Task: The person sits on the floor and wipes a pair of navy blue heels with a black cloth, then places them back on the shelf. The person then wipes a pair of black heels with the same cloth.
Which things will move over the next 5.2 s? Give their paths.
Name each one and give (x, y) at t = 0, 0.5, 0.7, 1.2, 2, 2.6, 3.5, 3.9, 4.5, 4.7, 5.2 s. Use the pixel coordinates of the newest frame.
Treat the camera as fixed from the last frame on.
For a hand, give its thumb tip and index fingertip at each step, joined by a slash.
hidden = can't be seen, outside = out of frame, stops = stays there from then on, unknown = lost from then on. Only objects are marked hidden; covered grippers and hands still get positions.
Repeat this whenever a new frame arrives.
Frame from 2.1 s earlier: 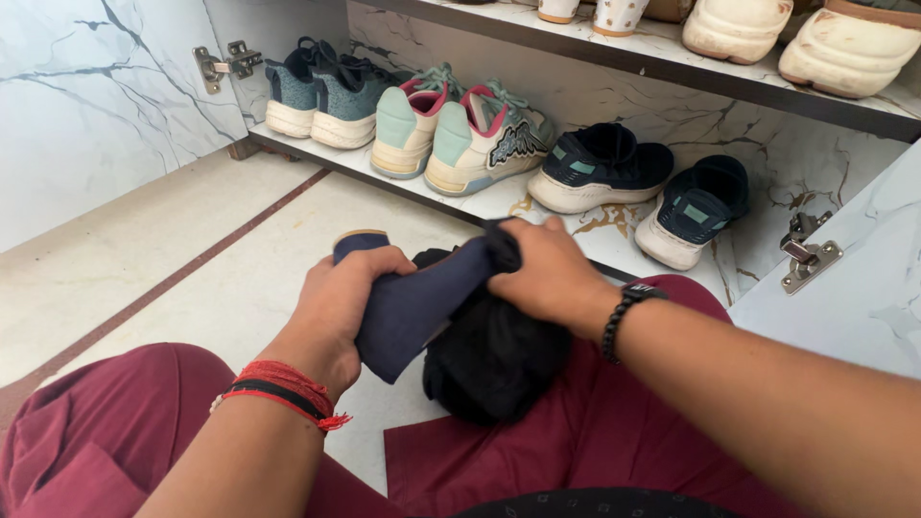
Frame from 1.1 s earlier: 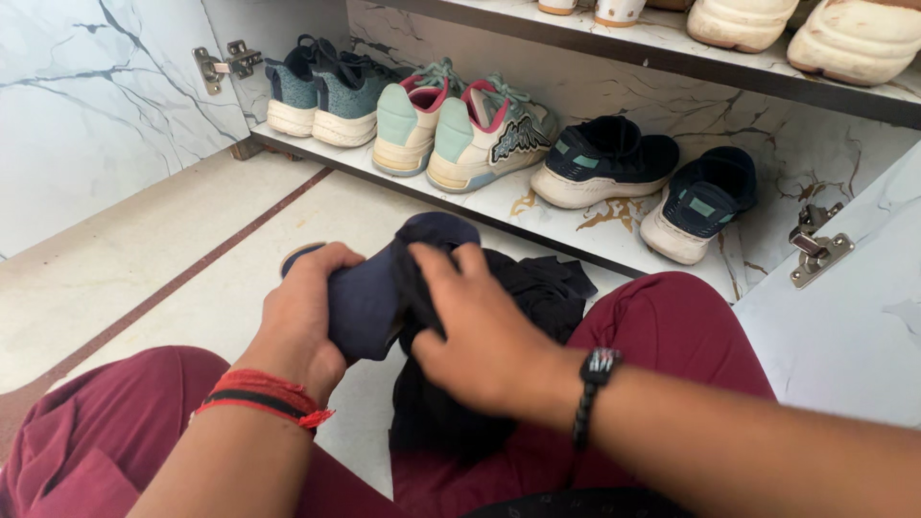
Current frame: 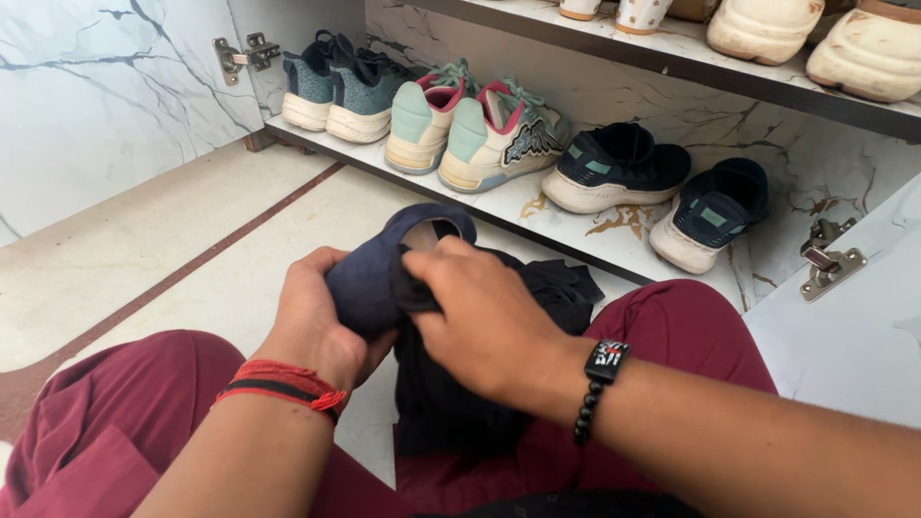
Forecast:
navy blue block-heel shoe: (381, 273) (443, 280) (422, 274) (395, 270) (419, 275) (455, 284) (454, 276) (422, 272) (448, 268) (440, 268) (428, 269)
black cloth: (468, 381) (518, 347) (494, 370) (485, 340) (477, 375) (505, 368) (498, 364) (482, 362) (536, 302) (506, 333) (524, 274)
left hand: (349, 247)/(367, 261) (415, 248)/(433, 261) (390, 246)/(409, 258) (386, 238)/(413, 250) (395, 248)/(417, 260) (425, 251)/(440, 261) (422, 245)/(426, 257) (389, 245)/(407, 254) (413, 241)/(437, 255) (407, 240)/(434, 253) (397, 239)/(419, 252)
right hand: (428, 314)/(415, 278) (533, 265)/(501, 239) (484, 297)/(473, 273) (462, 247)/(454, 200) (450, 311)/(439, 282) (495, 290)/(511, 263) (502, 276)/(513, 232) (471, 299)/(455, 268) (554, 221)/(542, 194) (500, 256)/(490, 231) (546, 185)/(537, 145)

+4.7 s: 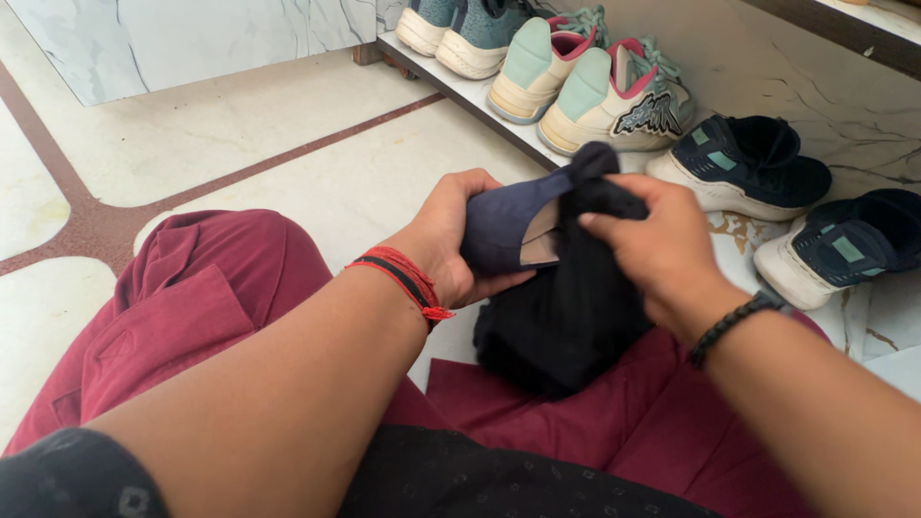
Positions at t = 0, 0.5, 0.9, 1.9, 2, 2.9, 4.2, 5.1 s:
navy blue block-heel shoe: (521, 219) (508, 217) (525, 231) (506, 208) (517, 204) (469, 163) (474, 210) (509, 213)
black cloth: (568, 302) (605, 247) (582, 300) (563, 320) (564, 317) (552, 259) (520, 343) (574, 293)
left hand: (497, 181)/(517, 203) (488, 178)/(502, 199) (522, 176)/(494, 178) (439, 114)/(541, 184) (426, 114)/(534, 166) (462, 169)/(502, 187) (470, 136)/(502, 162) (511, 192)/(528, 214)
right hand: (584, 223)/(580, 195) (660, 157)/(661, 113) (605, 217)/(591, 191) (490, 257)/(505, 189) (501, 243)/(514, 167) (548, 118)/(552, 86) (539, 197)/(503, 233) (555, 162)/(560, 139)

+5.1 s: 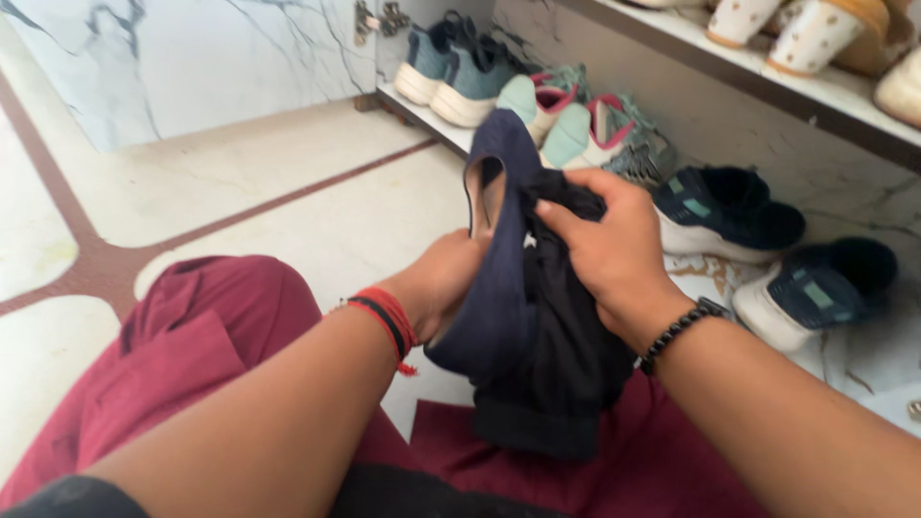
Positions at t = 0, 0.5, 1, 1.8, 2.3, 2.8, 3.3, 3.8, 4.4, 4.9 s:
navy blue block-heel shoe: (497, 252) (479, 173) (548, 90) outside outside outside outside outside hidden outside
black cloth: (558, 331) (560, 293) (584, 246) outside (816, 34) (774, 79) (777, 85) (856, 54) (845, 108) (885, 83)
left hand: (498, 232)/(515, 252) (467, 154)/(453, 177) (530, 83)/(534, 99) outside outside outside outside unknown
right hand: (538, 208)/(542, 185) (574, 173)/(568, 186) (631, 126)/(629, 144) outside outside outside outside outside outside outside

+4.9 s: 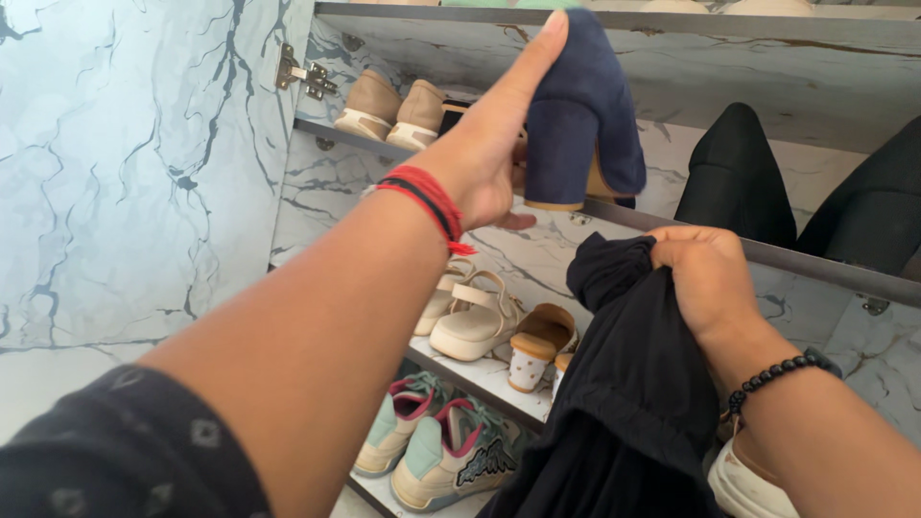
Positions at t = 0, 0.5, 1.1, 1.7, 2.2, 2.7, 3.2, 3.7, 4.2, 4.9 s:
navy blue block-heel shoe: (578, 112) (596, 120) (598, 124) (594, 134) (621, 107) stops
black cloth: (626, 388) (644, 375) (661, 369) (668, 369) (725, 370) (758, 359) (749, 362) (747, 366) (724, 370) (691, 379)
black pointed heel shoe: (735, 176) (735, 176) (735, 176) (735, 176) (735, 176) (735, 176) (725, 117) (689, 99) (685, 98) (663, 111)
left hand: (555, 23)/(567, 106) (606, 155)/(553, 88) (577, 181)/(576, 148) (631, 191)/(599, 206) (696, 181)/(656, 198) (708, 179)/(662, 175) (698, 173)/(644, 176) (696, 154)/(613, 121) (677, 182)/(608, 131) (601, 130)/(625, 168)
right hand: (655, 257)/(633, 255) (679, 262)/(652, 253) (696, 273)/(671, 264) (711, 269)/(691, 265) (774, 270)/(748, 253) (797, 242)/(719, 205) (801, 240)/(721, 212) (803, 266)/(800, 259) (776, 271)/(779, 266) (737, 266)/(722, 257)

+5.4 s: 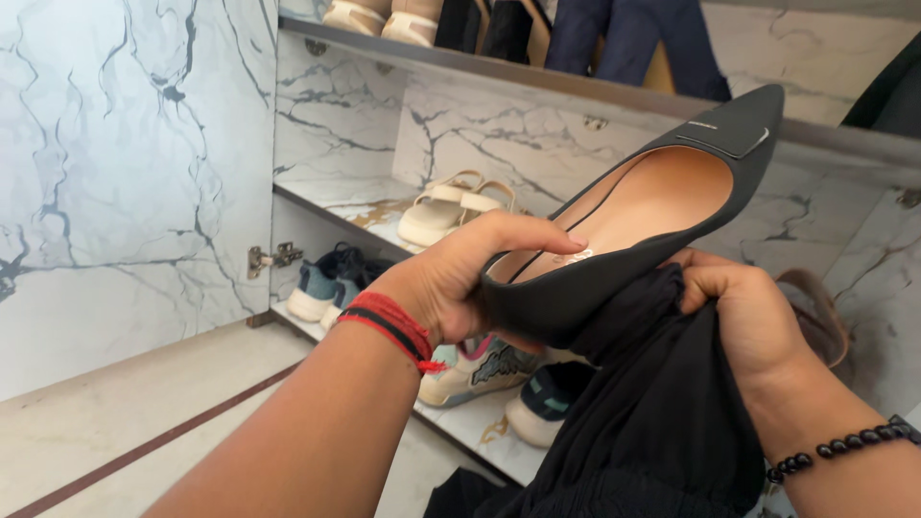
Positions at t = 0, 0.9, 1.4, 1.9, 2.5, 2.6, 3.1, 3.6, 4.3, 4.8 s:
black cloth: (655, 410) (505, 510) outside outside outside outside outside outside outside outside
black pointed heel shoe: (633, 223) (390, 506) outside outside outside outside outside outside outside outside
left hand: (568, 234)/(577, 247) (371, 464)/(403, 480) (371, 472)/(396, 491) (337, 467)/(377, 467) (377, 467)/(418, 476) (355, 461)/(398, 463) (393, 475)/(415, 490) (400, 495)/outside (404, 504)/(398, 509) (407, 508)/(403, 510)
right hand: (684, 301)/(645, 271) (505, 415)/(501, 366) outside/(420, 457) (436, 512)/(428, 451) (462, 469)/(462, 417) (450, 500)/(443, 440) (445, 467)/(442, 430) (448, 488)/(463, 439) outside outside/(395, 508)

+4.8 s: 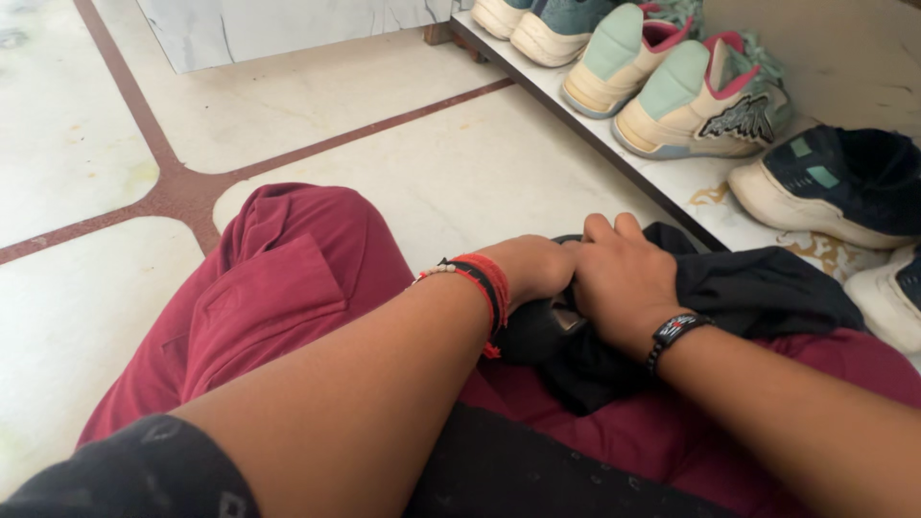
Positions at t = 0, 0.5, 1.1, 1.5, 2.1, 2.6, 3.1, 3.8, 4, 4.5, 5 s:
black cloth: (676, 309) (645, 328) (693, 303) (698, 292) (701, 283) (715, 284) (686, 291) (627, 348) (622, 349) (613, 343) (622, 337)
black pointed heel shoe: (540, 319) (543, 309) (553, 324) (548, 328) (549, 341) (540, 337) (515, 312) (509, 317) (513, 320) (515, 313) (532, 320)
left hand: (572, 263)/(557, 271) (565, 259)/(553, 266) (583, 275)/(572, 280) (567, 267)/(553, 273) (562, 281)/(563, 282) (557, 279)/(525, 280) (531, 271)/(528, 291) (541, 231)/(522, 273) (547, 242)/(522, 278) (534, 258)/(523, 263) (560, 243)/(570, 282)
right hand: (578, 281)/(556, 263) (591, 295)/(614, 250) (580, 294)/(578, 284) (584, 326)/(573, 312) (591, 332)/(564, 320) (588, 328)/(549, 300) (565, 323)/(546, 284) (549, 311)/(537, 269) (548, 311)/(539, 263) (556, 311)/(546, 287) (578, 279)/(570, 259)

